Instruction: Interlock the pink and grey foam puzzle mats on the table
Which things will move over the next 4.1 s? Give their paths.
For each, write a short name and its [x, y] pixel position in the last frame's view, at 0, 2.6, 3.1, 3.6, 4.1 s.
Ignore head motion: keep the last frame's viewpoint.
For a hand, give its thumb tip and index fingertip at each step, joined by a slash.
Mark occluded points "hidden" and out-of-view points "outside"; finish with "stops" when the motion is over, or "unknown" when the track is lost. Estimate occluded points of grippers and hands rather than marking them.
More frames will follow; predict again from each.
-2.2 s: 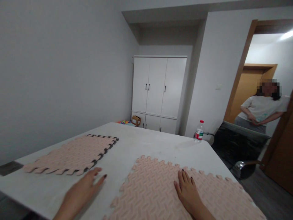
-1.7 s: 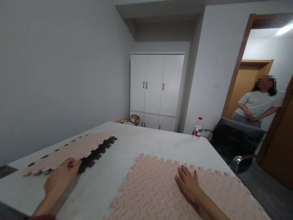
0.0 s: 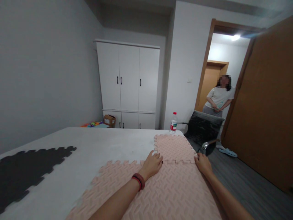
grey foam puzzle mat: [27, 171] [7, 169] [136, 148] stops
left hand: [163, 163]/[163, 160] [31, 173]/[24, 179] [117, 159]/[115, 158] [115, 161]/[114, 156] [115, 162]/[114, 158]
right hand: [197, 157]/[197, 155] [182, 152]/[181, 151] [157, 148]/[157, 149] [154, 156]/[155, 155] [154, 158]/[155, 157]

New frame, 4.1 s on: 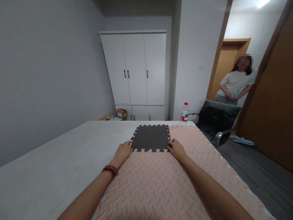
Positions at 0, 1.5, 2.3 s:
right hand: [168, 147]/[169, 145] [161, 138]/[164, 133] [163, 130]/[167, 127]

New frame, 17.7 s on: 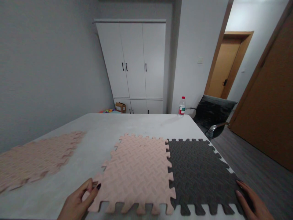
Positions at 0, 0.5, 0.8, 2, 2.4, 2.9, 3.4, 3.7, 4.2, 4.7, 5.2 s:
grey foam puzzle mat: [199, 170] [195, 163] stops
pink foam puzzle mat: [39, 158] [39, 158] [39, 158] [39, 158] [12, 168] [117, 105] [184, 130] [182, 128] stops
left hand: [100, 187]/[89, 196] [110, 186]/[106, 179] [158, 183]/[163, 168] [110, 186]/[114, 175] [55, 165]/[46, 174] [108, 128]/[108, 129] [169, 136]/[167, 133] [169, 136]/[167, 134] [173, 138]/[173, 133] [180, 142]/[180, 137] [186, 149]/[182, 139]
right hand: [240, 196]/[239, 185] [234, 179]/[235, 171] [173, 140]/[173, 131] [159, 156]/[163, 148] [165, 157]/[164, 148] [195, 132]/[191, 133] [204, 132]/[205, 134] [201, 134]/[203, 132] [201, 134]/[203, 135] [185, 133]/[187, 128] [185, 137]/[186, 131]

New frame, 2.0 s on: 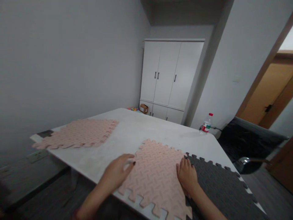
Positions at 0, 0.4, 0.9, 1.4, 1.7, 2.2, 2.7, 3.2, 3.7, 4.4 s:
pink foam puzzle mat: [81, 133] [79, 131] [151, 106] [207, 148] [205, 145] stops
left hand: [138, 172]/[140, 164] [102, 139]/[96, 143] [144, 123]/[143, 124] [190, 149]/[188, 145] [190, 149]/[187, 146] [194, 152]/[194, 147] [202, 159]/[202, 155] [209, 169]/[205, 158] [209, 170]/[204, 157] [157, 154]/[158, 149]
right hand: [178, 164]/[182, 158] [185, 168]/[184, 159] [224, 154]/[217, 154] [234, 159]/[233, 162] [229, 160]/[230, 159] [228, 160]/[230, 162] [208, 152]/[211, 148] [207, 156]/[210, 150] [213, 158]/[222, 156] [214, 160]/[221, 158]

